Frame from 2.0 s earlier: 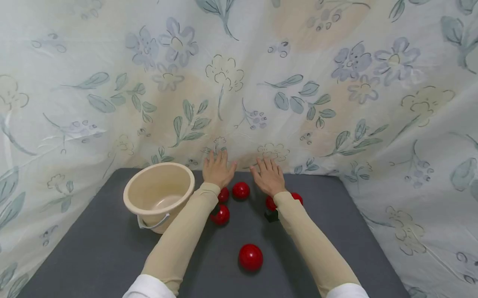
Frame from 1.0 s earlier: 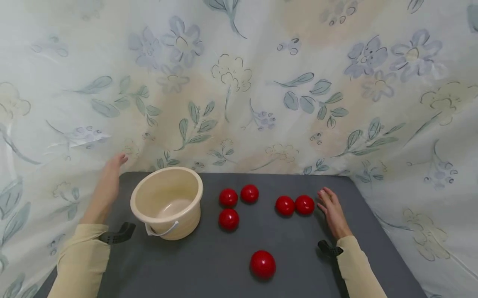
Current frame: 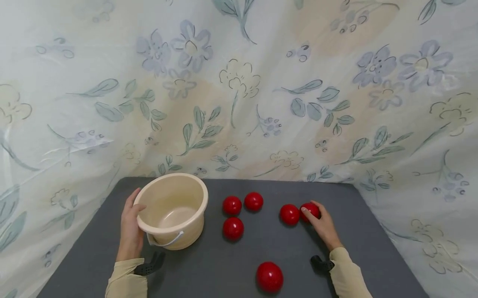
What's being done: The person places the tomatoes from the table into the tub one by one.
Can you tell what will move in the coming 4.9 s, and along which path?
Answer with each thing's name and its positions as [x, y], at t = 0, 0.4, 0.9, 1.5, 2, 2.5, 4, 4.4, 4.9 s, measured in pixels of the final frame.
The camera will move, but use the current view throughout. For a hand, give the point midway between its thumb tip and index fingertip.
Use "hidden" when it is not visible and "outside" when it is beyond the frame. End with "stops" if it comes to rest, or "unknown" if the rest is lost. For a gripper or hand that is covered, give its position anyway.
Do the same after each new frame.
red tomato: [310, 212] [317, 205] [309, 183] [279, 164] [253, 159] [230, 161] [172, 180] [173, 184] [186, 221]
right hand: [310, 205] [317, 196] [309, 176] [276, 158] [251, 154] [228, 156] [168, 177] stops

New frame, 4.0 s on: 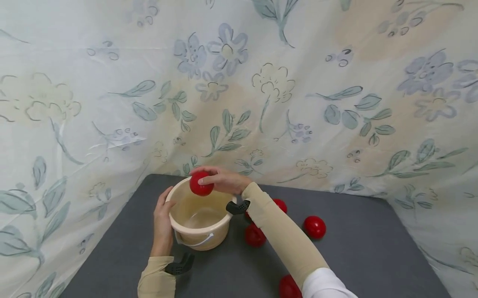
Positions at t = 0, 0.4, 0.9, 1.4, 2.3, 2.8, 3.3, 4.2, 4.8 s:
red tomato: [202, 183] [202, 187] [214, 227] stops
right hand: [196, 179] [196, 185] [197, 181] [209, 178] [306, 168] [322, 195] [321, 209] [313, 216] [309, 220]

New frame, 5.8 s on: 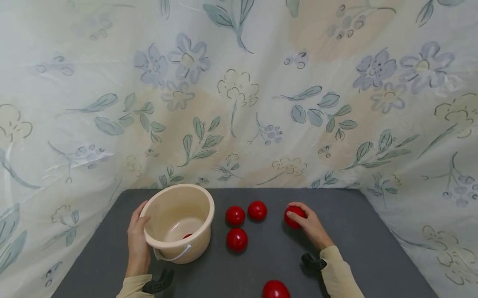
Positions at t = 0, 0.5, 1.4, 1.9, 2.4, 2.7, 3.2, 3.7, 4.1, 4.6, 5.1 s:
red tomato: [295, 217] [288, 196] [263, 167] [246, 159] [225, 161] [214, 163] [199, 168] [190, 179] [182, 190] [180, 196] [179, 226]
right hand: [290, 209] [283, 189] [257, 158] [241, 151] [220, 153] [208, 156] [192, 164] [182, 177] [176, 189] [174, 195] [171, 194]

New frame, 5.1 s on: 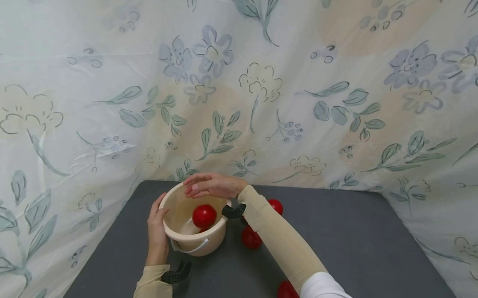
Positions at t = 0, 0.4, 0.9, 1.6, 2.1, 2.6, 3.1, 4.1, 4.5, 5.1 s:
red tomato: [287, 291] [287, 291] [287, 291] [287, 291] [287, 291] [287, 291] [287, 291] [291, 296] [291, 294] [292, 270]
right hand: [190, 188] [191, 186] [202, 177] [258, 183] [275, 233] [281, 258] [278, 275] [280, 291] [280, 290] [283, 263]

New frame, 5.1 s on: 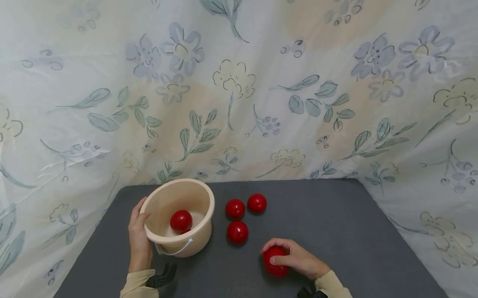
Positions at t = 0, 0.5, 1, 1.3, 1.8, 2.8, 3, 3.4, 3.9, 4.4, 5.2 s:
red tomato: [276, 261] [277, 240] [272, 210] [264, 191] [250, 172] [213, 170] [206, 171] [196, 182] [183, 192] [183, 198] [197, 217]
right hand: [267, 255] [270, 232] [266, 200] [258, 183] [245, 164] [204, 163] [196, 164] [184, 177] [171, 188] [170, 195] [171, 193]

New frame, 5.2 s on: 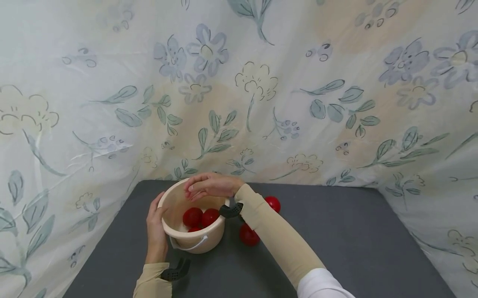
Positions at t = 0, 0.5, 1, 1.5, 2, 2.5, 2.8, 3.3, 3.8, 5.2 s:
red tomato: [273, 204] [273, 204] [273, 204] [273, 204] [273, 204] [273, 205] [272, 205] [277, 204] [279, 203] [265, 163]
right hand: [188, 191] [214, 157] [268, 155] [279, 180] [273, 191] [265, 198] [264, 202] [269, 199] [274, 198] [260, 156]

